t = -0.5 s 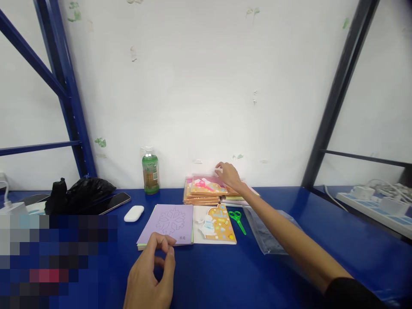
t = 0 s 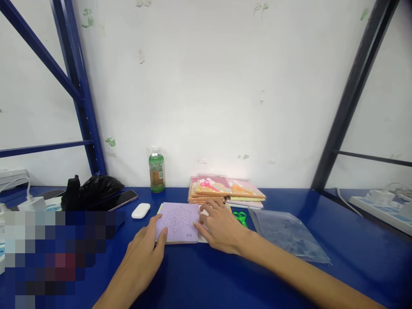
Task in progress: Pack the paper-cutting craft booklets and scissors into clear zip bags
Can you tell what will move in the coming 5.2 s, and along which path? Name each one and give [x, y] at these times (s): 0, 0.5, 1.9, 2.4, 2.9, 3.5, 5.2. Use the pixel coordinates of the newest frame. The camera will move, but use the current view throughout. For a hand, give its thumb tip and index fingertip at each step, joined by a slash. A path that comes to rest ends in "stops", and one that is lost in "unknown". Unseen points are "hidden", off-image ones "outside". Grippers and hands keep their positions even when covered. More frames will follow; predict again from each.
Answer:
colored paper stack with purple top sheet: [178, 222] [178, 222] hidden [191, 283] [188, 255] [167, 242] [175, 248]
orange rabbit booklet cover: [214, 221] [214, 221] [214, 221] [214, 221] [214, 221] [217, 224] [214, 255]
left hand: [165, 228]/[161, 216] [151, 208]/[150, 207] unknown

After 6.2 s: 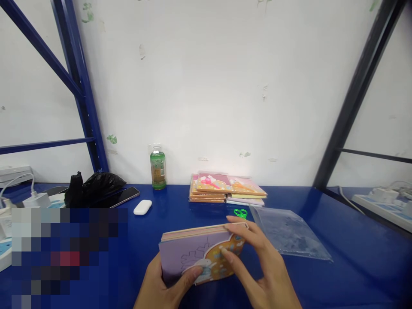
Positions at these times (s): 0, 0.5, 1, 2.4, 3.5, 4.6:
colored paper stack with purple top sheet: [200, 253] [198, 252] [198, 249] [201, 212] [208, 221] [217, 214]
orange rabbit booklet cover: [221, 257] [218, 254] [219, 251] [222, 216] [226, 225] [236, 221]
clear zip bag: [290, 233] [290, 233] [288, 231] [289, 228] [287, 223] [236, 215]
left hand: [201, 258]/[191, 247] [198, 254]/[190, 247] [198, 250]/[191, 236] [203, 207]/[186, 195] [205, 213]/[196, 200] [203, 220]/[202, 214]
right hand: [233, 249]/[228, 227] [236, 241]/[230, 215] [298, 224]/[316, 241] [319, 202]/[309, 204] [305, 205]/[288, 210] [268, 218]/[281, 187]

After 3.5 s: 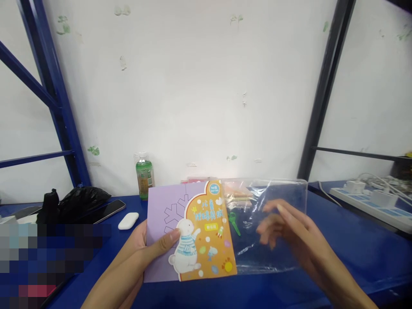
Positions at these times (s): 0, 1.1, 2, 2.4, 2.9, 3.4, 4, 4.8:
colored paper stack with purple top sheet: [189, 231] [196, 224] [211, 254] [206, 248] stops
orange rabbit booklet cover: [205, 233] [212, 229] [212, 271] [205, 262] [202, 266] stops
clear zip bag: [263, 225] [215, 223] [213, 253] [208, 247] [204, 249] stops
green scissors: [234, 221] [234, 221] [234, 221] [234, 221] [244, 250] [249, 241] [283, 231] [236, 238]
left hand: [183, 224]/[179, 210] [182, 231]/[181, 224] [200, 227]/[192, 217] [195, 223]/[192, 221] [191, 219]/[193, 221] [190, 218]/[193, 214] [189, 224]/[194, 215] [191, 229]/[195, 215]
right hand: [276, 206]/[263, 212] [247, 221]/[258, 190] [224, 237]/[216, 231] [249, 213]/[229, 210] [238, 242]/[229, 233] [242, 234]/[240, 226] [282, 227]/[303, 217] [248, 244]/[242, 233]

